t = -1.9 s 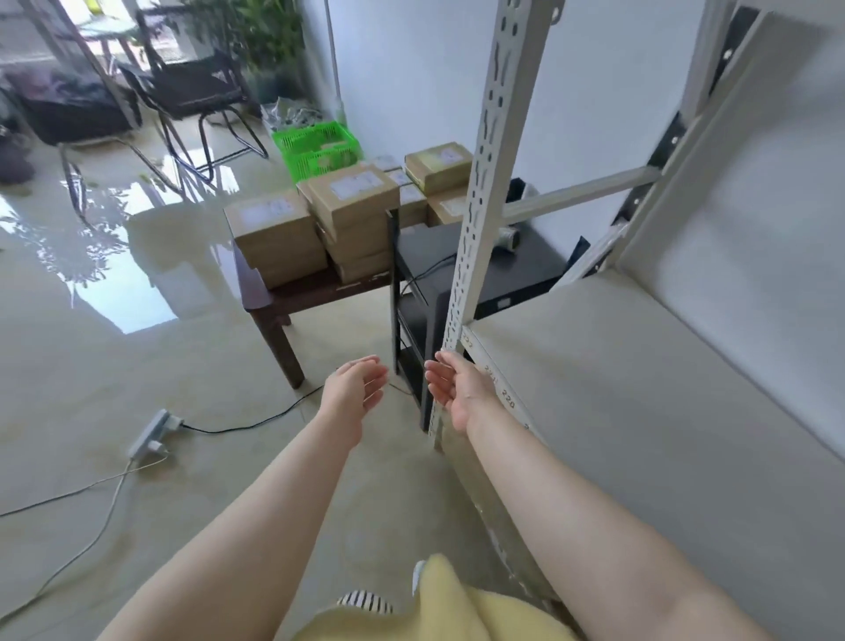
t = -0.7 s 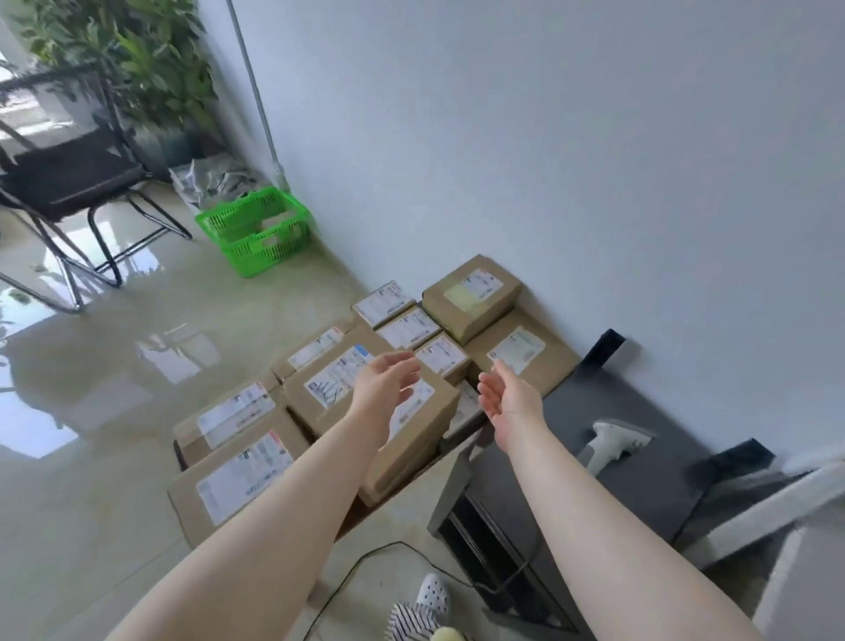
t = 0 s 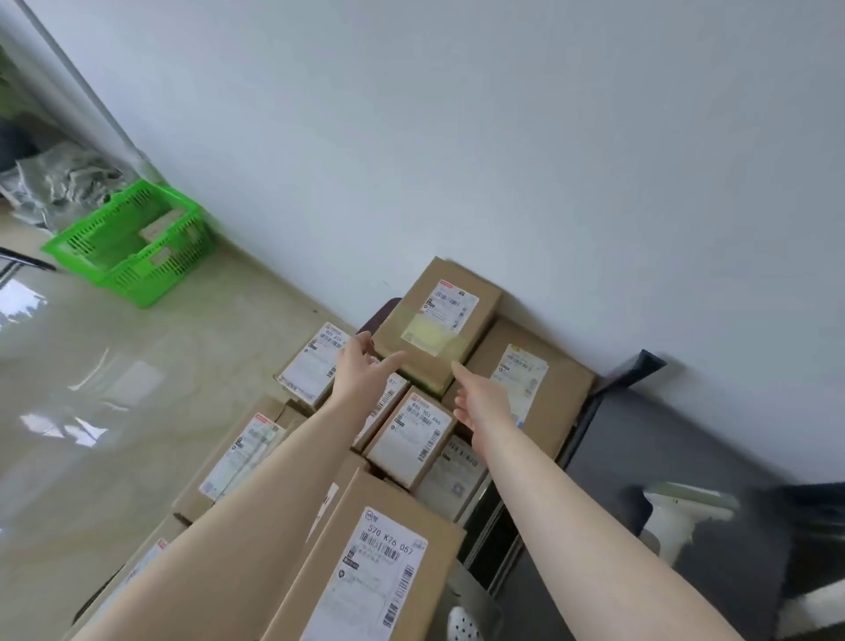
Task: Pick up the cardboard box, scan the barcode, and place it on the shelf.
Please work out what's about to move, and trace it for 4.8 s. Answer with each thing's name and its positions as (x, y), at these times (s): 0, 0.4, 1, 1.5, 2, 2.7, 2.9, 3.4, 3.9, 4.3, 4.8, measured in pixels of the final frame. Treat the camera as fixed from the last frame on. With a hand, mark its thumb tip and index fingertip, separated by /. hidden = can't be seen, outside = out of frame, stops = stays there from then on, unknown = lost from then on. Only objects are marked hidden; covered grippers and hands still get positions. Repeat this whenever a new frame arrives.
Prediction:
small cardboard box with yellow tape: (438, 319) (439, 323) (467, 288) (540, 358) (510, 393) (485, 409) (467, 408) (448, 411) (449, 407) (474, 388) (491, 392)
grey handheld barcode scanner: (679, 518) (679, 518) (679, 518) (679, 518) (670, 516) (709, 463) (700, 493) (636, 513) (643, 507) (613, 467) (609, 463)
left hand: (403, 348)/(370, 333) (403, 336)/(378, 325) (444, 350)/(409, 352) (548, 441)/(489, 385) (537, 485)/(459, 409) (493, 506)/(428, 416) (471, 519)/(414, 415) (429, 526)/(394, 424) (425, 517)/(394, 419) (480, 495)/(418, 402) (507, 490)/(436, 402)
right hand: (452, 365)/(462, 379) (444, 364)/(450, 367) (515, 335)/(534, 331) (626, 447)/(598, 420) (651, 528)/(704, 541) (741, 490)/(706, 487) (763, 545)/(705, 529) (688, 596)/(633, 530) (689, 585)/(632, 519) (649, 456)/(580, 472) (642, 444)/(577, 461)

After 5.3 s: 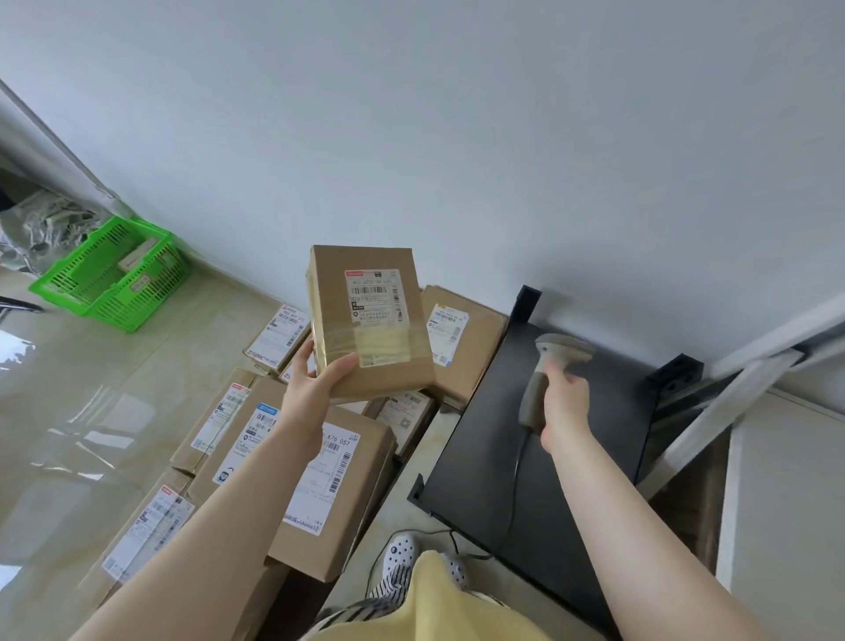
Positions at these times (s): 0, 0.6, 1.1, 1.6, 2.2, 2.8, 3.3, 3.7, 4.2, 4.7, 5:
small cardboard box with yellow tape: (371, 321) (412, 327) (423, 353) outside outside outside outside outside outside outside outside
grey handheld barcode scanner: (551, 366) (545, 398) (553, 395) stops
left hand: (360, 357)/(324, 336) (399, 375)/(371, 347) (414, 411)/(372, 372) outside outside outside outside outside outside outside outside
right hand: (549, 356)/(543, 377) (534, 402)/(545, 415) (510, 354)/(497, 363) outside outside outside outside outside unknown

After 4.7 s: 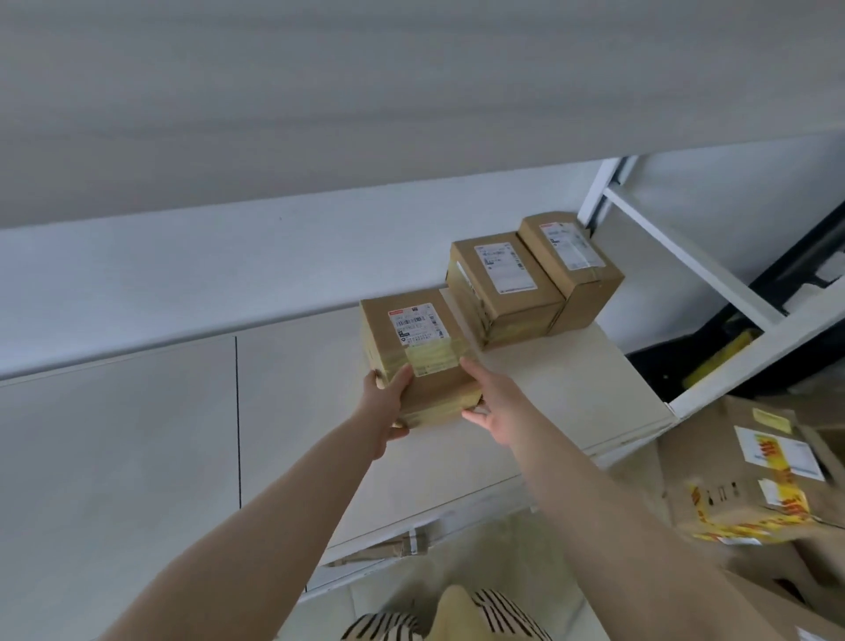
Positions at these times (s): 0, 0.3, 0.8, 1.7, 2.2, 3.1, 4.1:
small cardboard box with yellow tape: (420, 354) (438, 319) (442, 299) (442, 299) (442, 299) hidden hidden
left hand: (410, 363)/(390, 373) (430, 331)/(397, 336) (437, 315)/(421, 316) (380, 365)/(387, 370) (204, 577)/(207, 573) outside unknown
right hand: (459, 358)/(468, 371) (465, 327)/(474, 351) (467, 304)/(466, 330) (433, 350)/(427, 366) (315, 467)/(315, 477) outside outside

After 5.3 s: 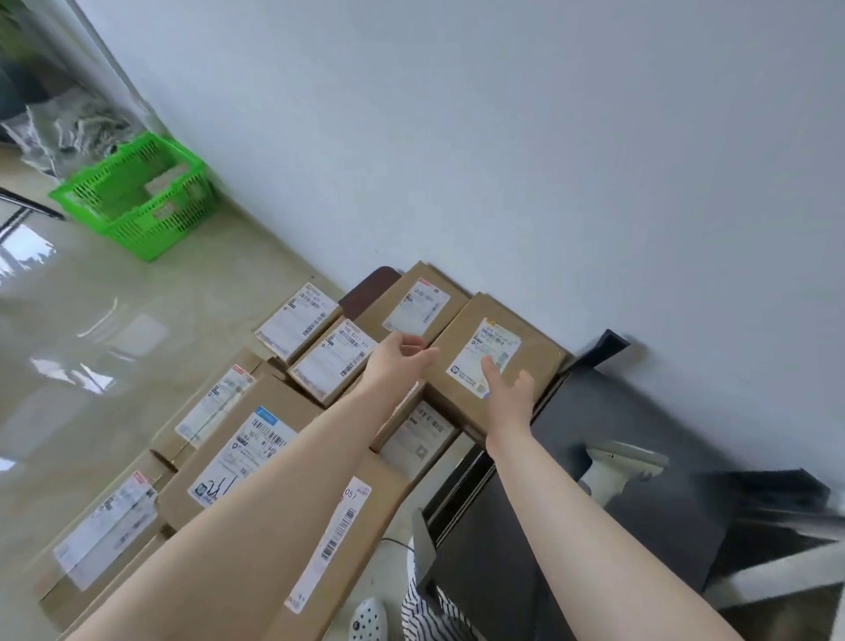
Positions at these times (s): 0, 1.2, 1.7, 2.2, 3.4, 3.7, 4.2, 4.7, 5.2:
square cardboard box with white label: (494, 362) (492, 357) (487, 350) (501, 325) (531, 403) (532, 403) (538, 402) (515, 405) (519, 406)
left hand: (434, 346)/(422, 339) (445, 350)/(429, 332) (447, 337)/(426, 324) (454, 316)/(429, 301) (497, 444)/(447, 377) (510, 452)/(446, 365) (511, 443)/(467, 352) (470, 439)/(453, 368) (476, 441)/(456, 367)
right hand: (485, 357)/(521, 372) (478, 364)/(538, 376) (493, 353)/(545, 375) (516, 347)/(565, 351) (577, 472)/(596, 445) (581, 471)/(597, 443) (589, 473)/(602, 445) (630, 483)/(651, 479) (583, 494)/(623, 496)

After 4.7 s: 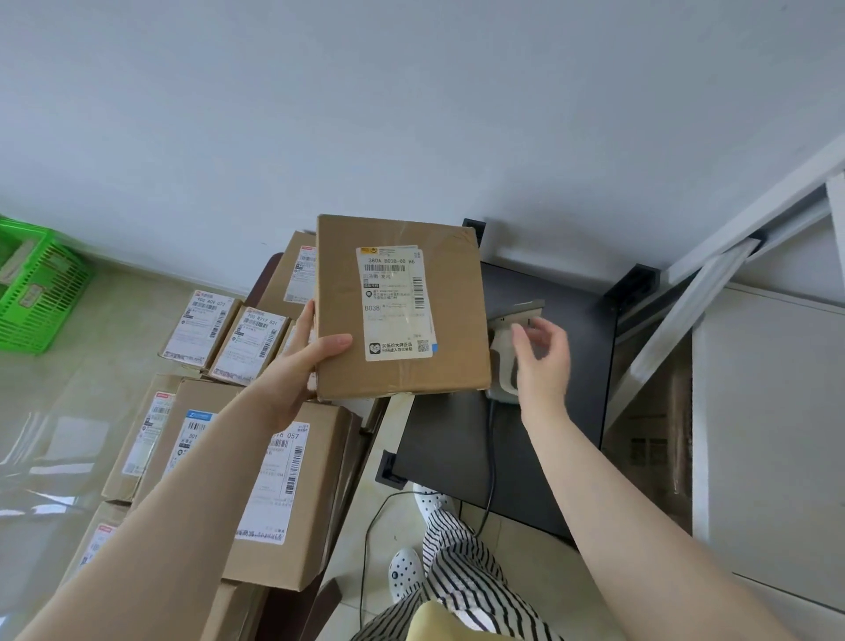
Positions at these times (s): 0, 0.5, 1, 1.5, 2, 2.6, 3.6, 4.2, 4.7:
grey handheld barcode scanner: (507, 346) (512, 335) (530, 287) (488, 288) (474, 273) (443, 296) (542, 303) (526, 348) (523, 357)
left hand: (356, 341)/(336, 299) (359, 339)/(339, 298) (361, 341)/(336, 297) (365, 336)/(337, 295) (362, 334)/(338, 291) (366, 331)/(339, 291) (367, 333)/(338, 293) (372, 330)/(346, 295) (355, 349)/(325, 289)
right hand: (513, 329)/(531, 320) (494, 359)/(526, 347) (541, 297)/(515, 304) (502, 293)/(499, 299) (483, 277)/(475, 294) (445, 283)/(418, 303) (534, 300)/(538, 307) (519, 359)/(540, 366) (532, 316)/(534, 326)

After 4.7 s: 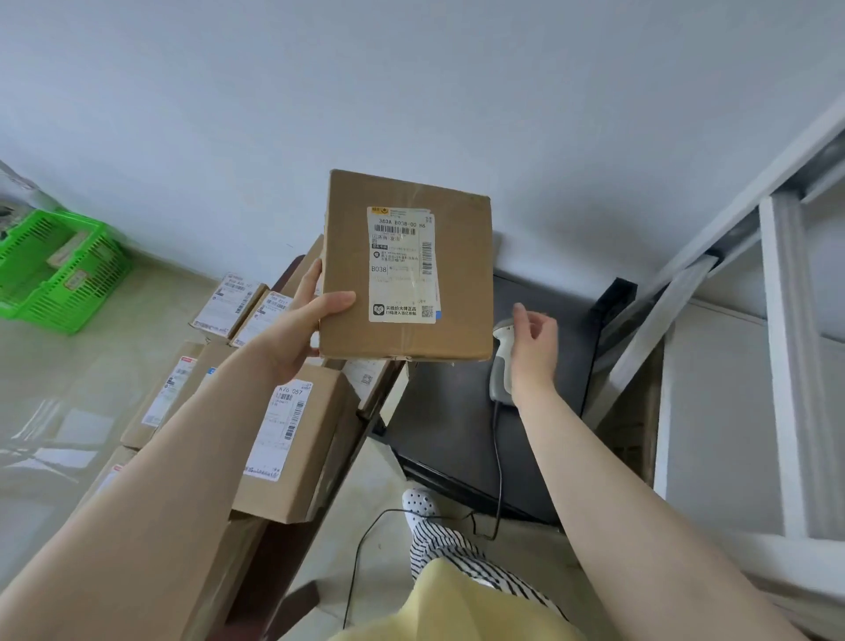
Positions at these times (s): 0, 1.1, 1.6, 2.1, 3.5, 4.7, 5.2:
square cardboard box with white label: (408, 267) outside outside outside outside outside outside
left hand: (360, 299)/(341, 262) outside outside outside outside outside outside
right hand: (515, 306)/(518, 318) outside outside outside outside outside outside

